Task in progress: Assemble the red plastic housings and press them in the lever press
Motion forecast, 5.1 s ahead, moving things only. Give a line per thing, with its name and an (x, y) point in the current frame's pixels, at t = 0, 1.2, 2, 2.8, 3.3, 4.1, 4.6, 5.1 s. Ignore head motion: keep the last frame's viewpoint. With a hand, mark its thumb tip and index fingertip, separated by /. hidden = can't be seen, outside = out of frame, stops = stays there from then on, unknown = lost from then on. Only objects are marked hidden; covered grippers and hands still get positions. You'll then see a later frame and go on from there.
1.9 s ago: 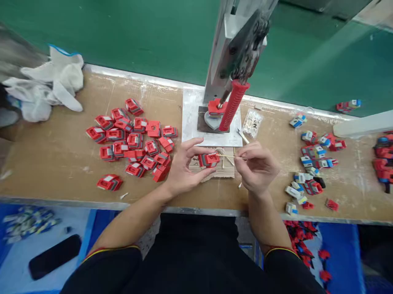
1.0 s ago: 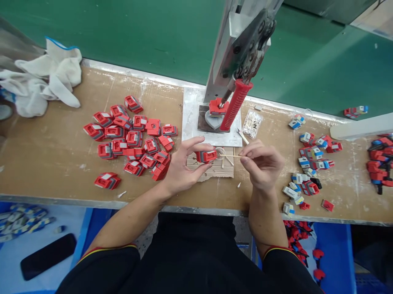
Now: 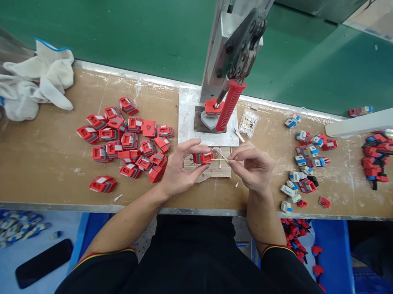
red plastic housing: (203, 158) (193, 148) (197, 151) (193, 150) (198, 150) (188, 146) (210, 188) (208, 176)
bunch of grey-blue inserts: (290, 191) (290, 191) (290, 191) (280, 177) (274, 169) (262, 160) (266, 168) (271, 162)
left hand: (210, 165)/(202, 141) (200, 155)/(191, 139) (203, 158)/(195, 144) (200, 157)/(189, 140) (207, 157)/(191, 137) (195, 149)/(183, 132) (213, 209)/(212, 187) (211, 186)/(208, 173)
right hand: (227, 159)/(231, 165) (308, 152)/(314, 147) (281, 129)/(285, 121) (289, 164)/(291, 155) (250, 182)/(263, 172) (292, 159)/(297, 159) (274, 155)/(277, 144) (284, 154)/(288, 143)

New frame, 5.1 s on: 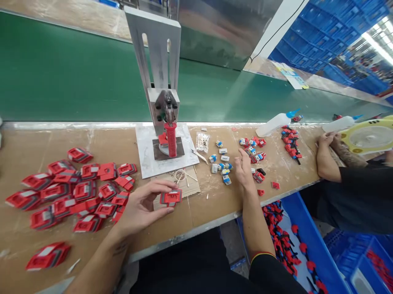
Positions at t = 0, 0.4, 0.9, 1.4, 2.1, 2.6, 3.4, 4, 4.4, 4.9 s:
red plastic housing: (171, 197) (165, 186) (159, 179) (165, 186) (164, 187) (173, 192) (175, 196) (174, 196) (175, 197) (174, 193)
grey, blue and yellow insert: hidden (223, 150) (183, 174) (172, 186) (171, 199) (177, 205) stops
left hand: (175, 205)/(171, 194) (172, 193)/(166, 181) (166, 187)/(162, 173) (164, 189)/(167, 172) (175, 203)/(166, 184) (180, 211)/(174, 191) (180, 220)/(177, 190) (181, 219)/(174, 188) (184, 216)/(177, 188) (183, 220)/(171, 189)
right hand: (234, 159)/(235, 150) (221, 148)/(221, 147) (178, 182)/(182, 166) (169, 190)/(169, 189) (186, 190)/(178, 178) (184, 191)/(178, 174) (183, 197)/(165, 195) (182, 196)/(164, 194) (181, 193)/(165, 193) (187, 197)/(172, 188)

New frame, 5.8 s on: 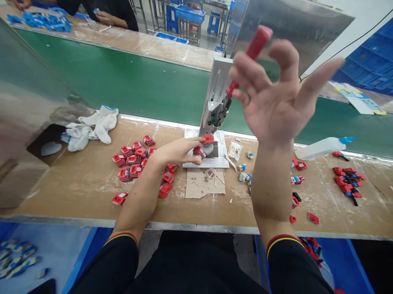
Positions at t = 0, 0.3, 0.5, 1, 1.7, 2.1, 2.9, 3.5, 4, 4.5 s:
red plastic housing: (199, 151) (200, 153) (200, 151) (198, 133) (208, 139) (209, 141) (212, 140) (211, 140) (208, 139) (203, 138)
red housing with grey-blue insert: (208, 140) (208, 140) (210, 140) (236, 137) (282, 138) stops
red press lever handle: (249, 59) (244, 55) (244, 55) (244, 55) (244, 55) (244, 56) (222, 152) (223, 141) stops
left hand: (200, 163)/(202, 153) (202, 164)/(203, 154) (202, 162)/(204, 153) (200, 141)/(199, 130) (204, 145)/(207, 137) (206, 147)/(207, 134) (206, 145)/(208, 136) (207, 146)/(208, 136) (207, 134)/(209, 136) (202, 147)/(202, 136)
right hand: (366, 37)/(256, 59) (233, 131)/(234, 125) (208, 149)/(210, 137) (237, 135)/(232, 134) (243, 107)/(244, 97) (231, 48)/(237, 27) (210, 148)/(209, 147) (240, 103)/(239, 139) (194, 136)/(192, 142) (192, 155)/(204, 163)

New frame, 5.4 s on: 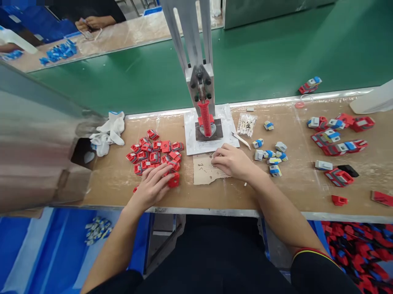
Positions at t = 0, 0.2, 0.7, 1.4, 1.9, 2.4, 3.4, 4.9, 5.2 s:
red plastic housing: (173, 179) (165, 172) (190, 147) (198, 157) (200, 158) (198, 156) (196, 155) (193, 154) (183, 153)
cotton swab: hidden hidden (213, 156) (213, 158) (210, 159) (215, 158) (210, 161) (223, 160) (223, 160)
left hand: (167, 183)/(175, 178) (175, 180)/(161, 163) (196, 155)/(192, 144) (211, 169)/(200, 158) (212, 171)/(201, 158) (210, 169)/(199, 157) (209, 167)/(199, 155) (207, 165)/(194, 153) (199, 161)/(189, 149)
right hand: (213, 162)/(212, 166) (216, 156)/(215, 160) (219, 155)/(217, 160) (217, 155)/(223, 158) (213, 158)/(218, 160) (220, 155)/(225, 157) (212, 159)/(219, 162) (227, 155)/(228, 150) (257, 142)/(255, 139)

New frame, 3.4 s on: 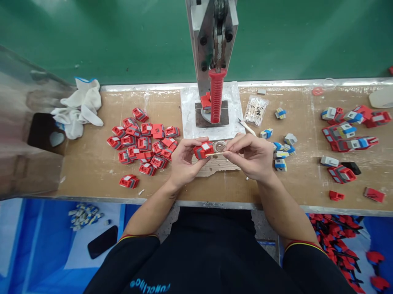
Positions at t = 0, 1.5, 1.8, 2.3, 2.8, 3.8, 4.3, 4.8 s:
red plastic housing: (204, 150) (200, 148) (193, 144) (196, 148) (200, 153) (203, 155) (199, 155) (206, 164)
cotton swab: (216, 154) (229, 152) (229, 152) (229, 152) hidden hidden hidden hidden
grey, blue and yellow insert: (266, 134) hidden (268, 133) (260, 141) (232, 148) (211, 163) (210, 165) (209, 179)
left hand: (213, 160)/(201, 146) (210, 157)/(195, 143) (202, 152)/(189, 137) (199, 157)/(197, 140) (206, 162)/(206, 146) (205, 163)/(212, 143) (210, 173)/(205, 145) (212, 196)/(213, 156)
right hand: (220, 153)/(228, 157) (237, 148)/(238, 141) (267, 133)/(265, 129) (275, 138)/(265, 134) (229, 161)/(225, 136) (206, 171)/(202, 153) (209, 168)/(206, 155) (210, 191)/(206, 149)

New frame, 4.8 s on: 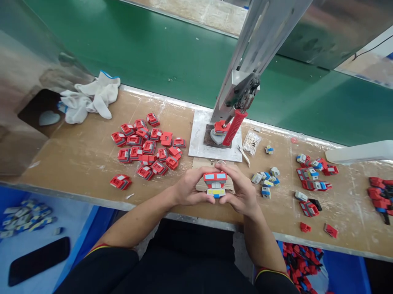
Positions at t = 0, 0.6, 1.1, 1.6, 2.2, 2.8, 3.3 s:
red plastic housing: (220, 127) (220, 127) (220, 127) (220, 127) (253, 127) (256, 113) (296, 117)
red plastic housing: (215, 178) (208, 173) (209, 139) (208, 138) (197, 118) (208, 122) (220, 125)
red press lever handle: (234, 128) (234, 128) (267, 136) outside stops
grey, blue and yellow insert: hidden (209, 184) hidden hidden (247, 135) (259, 109) (304, 112)
grey, blue and yellow insert: (216, 192) hidden hidden hidden (198, 130) hidden hidden
left hand: (215, 209)/(221, 172) (208, 199)/(212, 170) (215, 152)/(218, 137) (214, 151)/(215, 138) (203, 132)/(201, 120) (209, 134)/(211, 115) (219, 136)/(224, 121)
right hand: (215, 203)/(220, 165) (233, 192)/(232, 164) (303, 190)/(268, 164) (261, 121)/(262, 109) (258, 130)/(254, 128) (258, 114)/(256, 105) unknown

